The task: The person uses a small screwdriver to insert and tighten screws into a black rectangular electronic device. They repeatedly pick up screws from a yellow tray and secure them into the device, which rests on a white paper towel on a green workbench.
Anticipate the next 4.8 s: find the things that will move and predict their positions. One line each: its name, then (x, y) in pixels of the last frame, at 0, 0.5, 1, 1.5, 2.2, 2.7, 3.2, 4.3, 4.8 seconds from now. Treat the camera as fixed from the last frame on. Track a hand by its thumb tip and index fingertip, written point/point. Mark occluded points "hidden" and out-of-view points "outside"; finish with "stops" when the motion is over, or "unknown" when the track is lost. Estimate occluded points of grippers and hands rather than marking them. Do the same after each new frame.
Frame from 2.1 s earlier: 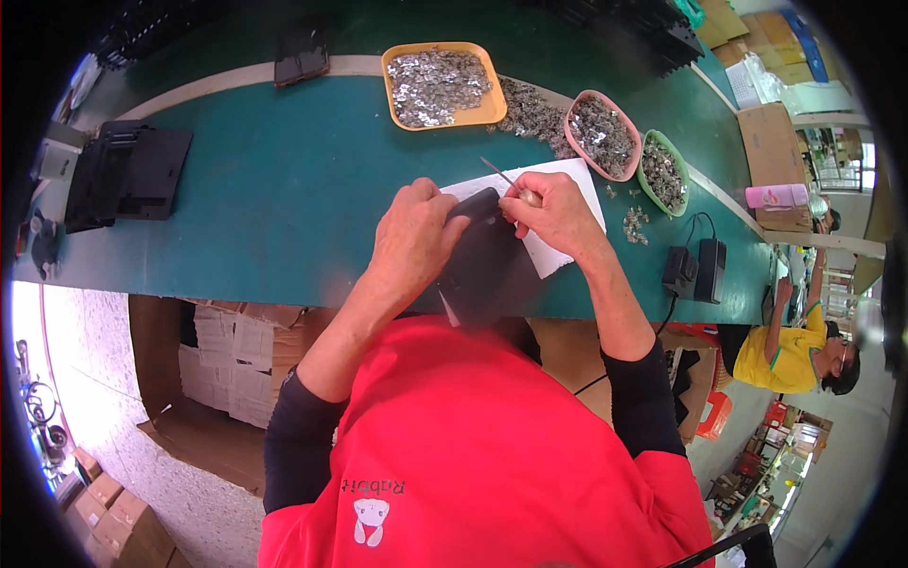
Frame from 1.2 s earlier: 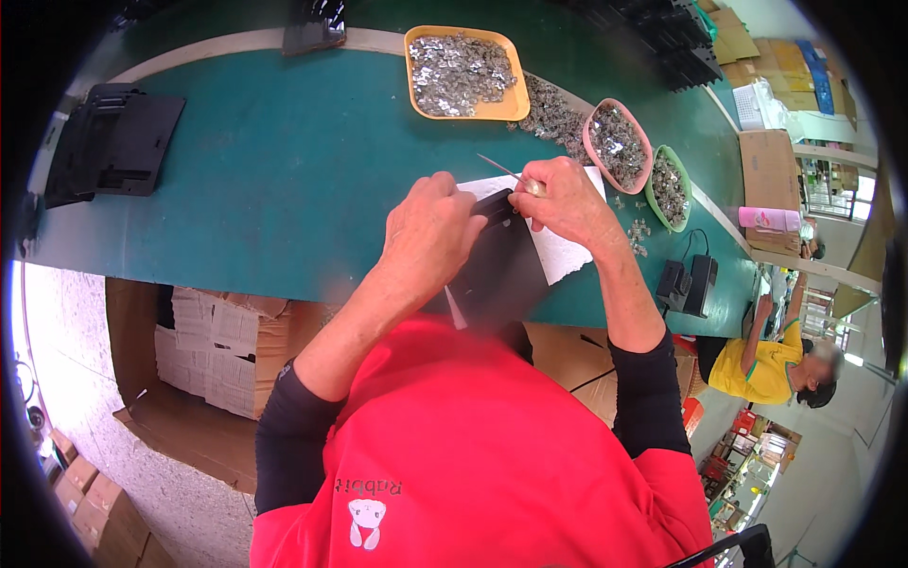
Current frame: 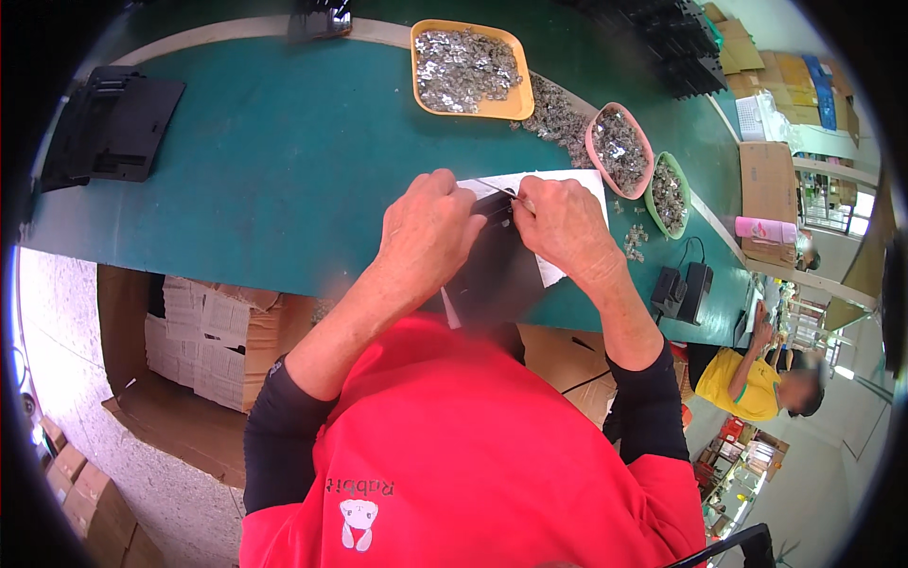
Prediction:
small wooden-handled screwdriver: (515, 197) (532, 200) (545, 193) (523, 182) (544, 200) (531, 200) (559, 205) (531, 219) (525, 217)
left hand: (473, 221)/(463, 208) (478, 221)/(467, 209) (477, 221)/(467, 210) (476, 221)/(466, 210) (476, 220)/(466, 210) (476, 222)/(465, 210) (473, 220)/(464, 202) (495, 223)/(492, 171) (496, 226)/(491, 175)
right hand: (524, 201)/(534, 205) (529, 213)/(532, 209) (538, 208)/(537, 210) (524, 204)/(529, 201) (530, 211)/(535, 213) (521, 206)/(528, 209) (535, 199)/(543, 196) (541, 229)/(533, 210) (538, 241)/(526, 205)

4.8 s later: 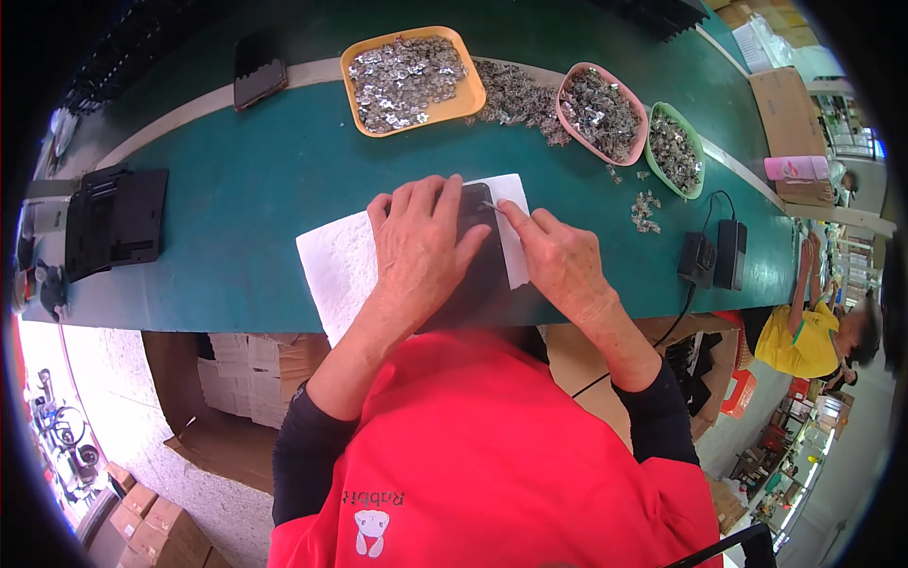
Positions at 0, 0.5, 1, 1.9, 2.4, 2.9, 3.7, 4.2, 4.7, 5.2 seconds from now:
black rectangular plastic device: (468, 261) (467, 262) (454, 268) (457, 268) (457, 266) (454, 269) (460, 258) (448, 262) stops
small wooden-handled screwdriver: (508, 213) (517, 205) (488, 222) (483, 222) (487, 217) (485, 224) (479, 226) (452, 220) stops
white paper towel: (357, 264) (357, 264) (344, 267) (345, 263) (345, 263) (345, 263) (446, 188) stops
left hand: (476, 230)/(455, 180) (467, 223)/(445, 185) (439, 216)/(427, 205) (443, 217)/(431, 206) (444, 212)/(431, 200) (444, 214)/(431, 204) (425, 216)/(400, 206) (424, 224)/(403, 203) stops
right hand: (530, 235)/(504, 201) (530, 230)/(513, 192) (506, 250)/(485, 212) (503, 258)/(483, 207) (504, 253)/(489, 203) (502, 260)/(488, 208) (495, 249)/(477, 217) (474, 249)/(449, 206) stops

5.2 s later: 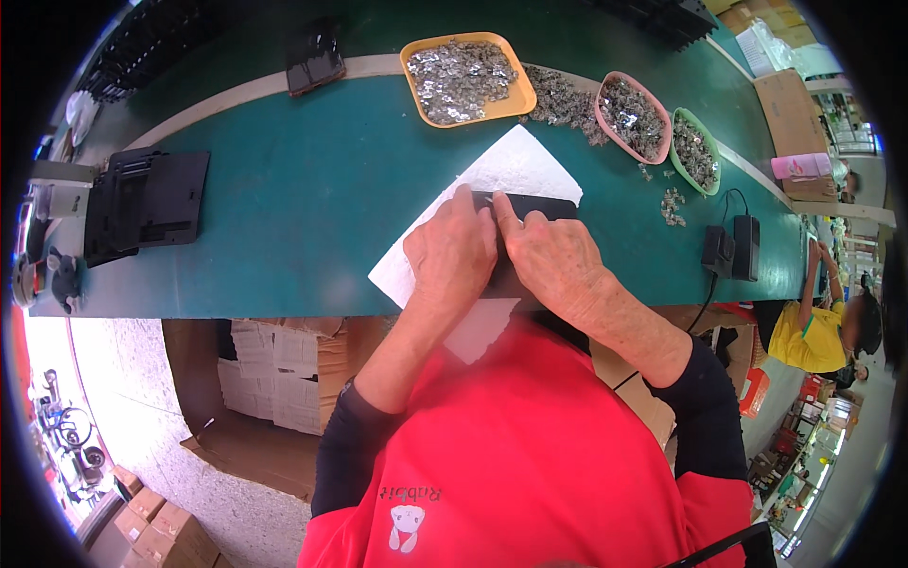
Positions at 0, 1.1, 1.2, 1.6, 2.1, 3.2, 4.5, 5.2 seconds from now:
small wooden-handled screwdriver: (504, 207) (501, 205) (501, 204) (498, 204) (496, 205) (509, 201) (522, 201) (524, 202)
left hand: (484, 212)/(466, 197) (484, 215)/(467, 193) (484, 215)/(468, 193) (484, 216)/(467, 193) (484, 218)/(467, 193) (484, 215)/(466, 192) (482, 212)/(463, 197) (468, 200)/(453, 195)
right hand: (526, 239)/(506, 196) (521, 238)/(502, 192) (528, 239)/(499, 191) (520, 240)/(498, 195) (507, 236)/(502, 203) (536, 219)/(516, 200) stops

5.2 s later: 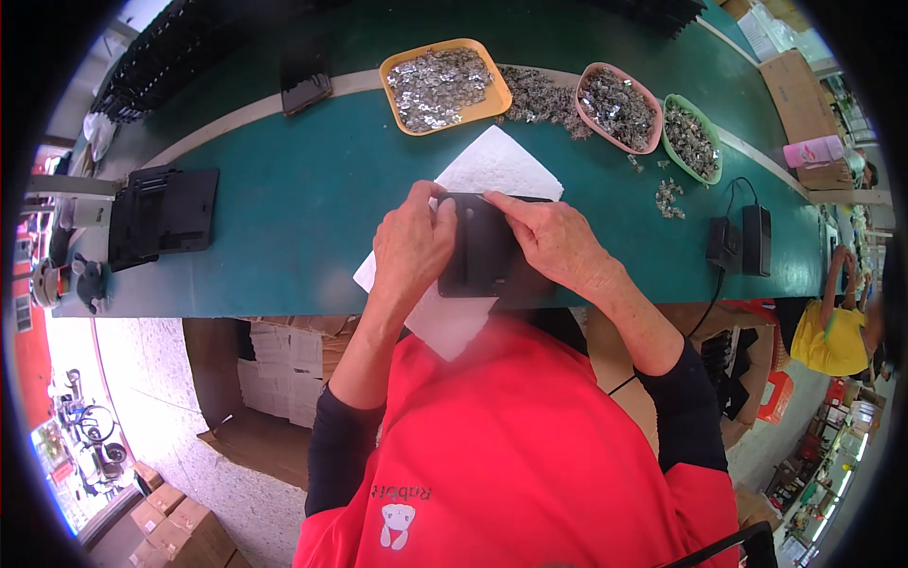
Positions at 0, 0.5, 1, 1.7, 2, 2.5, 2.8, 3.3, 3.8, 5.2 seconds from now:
black rectangular plastic device: (494, 247) (489, 252) (488, 247) (492, 245) (484, 251) (467, 258) (462, 255) (459, 252) (461, 250) (457, 259)
small wooden-handled screwdriver: (504, 202) (498, 206) (499, 203) (536, 185) (553, 188) (552, 214) (551, 216) (536, 220) (531, 212) (523, 211)
left hand: (448, 203)/(437, 199) (455, 210)/(434, 203) (444, 217)/(432, 199) (442, 223)/(436, 209) (431, 217)/(430, 206) (444, 191)/(443, 183) (462, 195)/(465, 181) (481, 265)/(469, 219) (500, 252)/(488, 212) (523, 121)/(523, 118)
right hand: (515, 220)/(491, 198) (512, 223)/(489, 201) (513, 221)/(489, 196) (532, 199)/(515, 179) (553, 196)/(534, 182) (553, 219)/(533, 211) (551, 222)/(532, 214) (539, 224)/(528, 222) (537, 215)/(527, 212) (526, 214)/(517, 216)

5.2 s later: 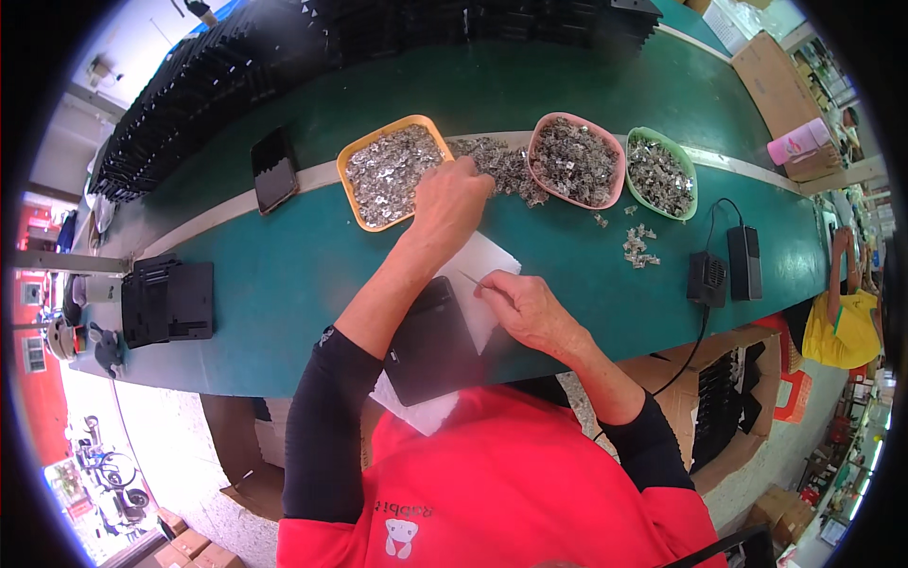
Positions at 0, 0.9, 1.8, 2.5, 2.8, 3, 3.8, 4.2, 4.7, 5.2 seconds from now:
black rectangular plastic device: (427, 341) (427, 341) (428, 340) (422, 365) (423, 362) (424, 360) (434, 354) stops
small wooden-handled screwdriver: (487, 288) (500, 243) (458, 267) (447, 292) (444, 296) (446, 294) (472, 270) (456, 312) (450, 313) (449, 311)
small metal spring contact: hidden (470, 239) (388, 301) (398, 321) hidden hidden hidden hidden hidden hidden
left hand: (481, 192)/(481, 188) (463, 238)/(474, 233) (376, 293)/(384, 293) (389, 320)/(391, 331) (393, 316)/(386, 330) (398, 313)/(390, 324) (414, 309)/(412, 300) (412, 316)/(411, 299) stops
right hand: (489, 292)/(483, 292) (473, 251)/(473, 246) (448, 287)/(451, 269) (434, 305)/(439, 295) (436, 308)/(443, 304) (436, 305)/(444, 301) (471, 287)/(465, 275) (480, 319)/(460, 312) (473, 318)/(446, 308) (472, 323)/(456, 311)

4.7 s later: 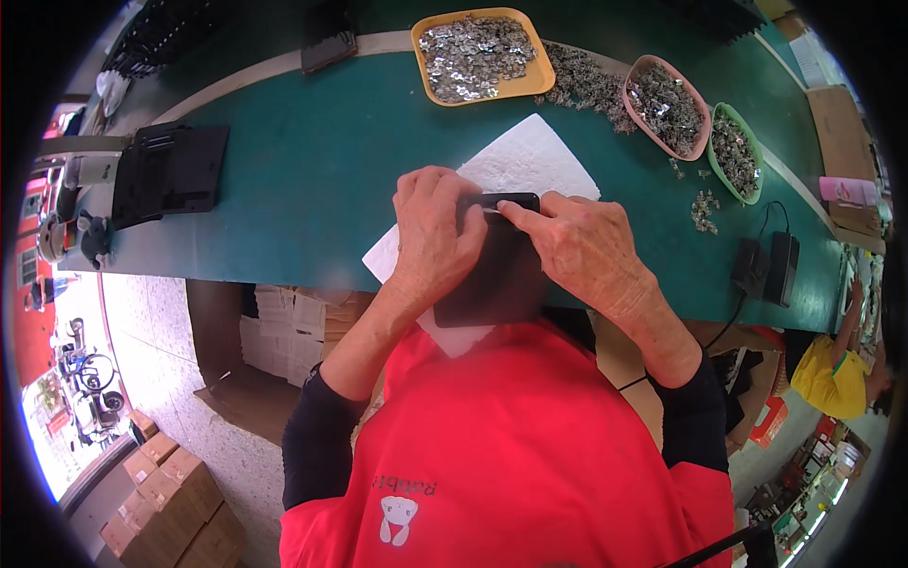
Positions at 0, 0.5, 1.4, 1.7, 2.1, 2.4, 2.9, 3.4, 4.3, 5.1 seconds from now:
black rectangular plastic device: (488, 260) (490, 259) (491, 258) (483, 263) (480, 264) (487, 258) (487, 256) (481, 260) (474, 266) (468, 265)
small wooden-handled screwdriver: (514, 214) (512, 212) (535, 209) (531, 208) (528, 212) (546, 207) (548, 202) (541, 204) (538, 207) (493, 230)
small flat metal piece: hidden hidden hidden hidden hidden (485, 96) (460, 104) (441, 213) hidden hidden
left hand: (468, 209)/(469, 190) (465, 211)/(473, 190) (468, 188)/(473, 166) (478, 111)/(483, 99) (485, 108)/(485, 99) (475, 102)/(472, 97) (453, 109)/(446, 119) (432, 209)/(426, 219) (425, 221)/(413, 231) (432, 217)/(414, 209)
right hand: (539, 226)/(510, 208) (536, 231)/(520, 213) (526, 215)/(526, 187) (523, 218)/(525, 198) (521, 219)/(523, 202) (532, 213)/(533, 203) (532, 213)/(534, 203) (526, 215)/(530, 201) (520, 220)/(525, 207) (512, 241)/(499, 233)

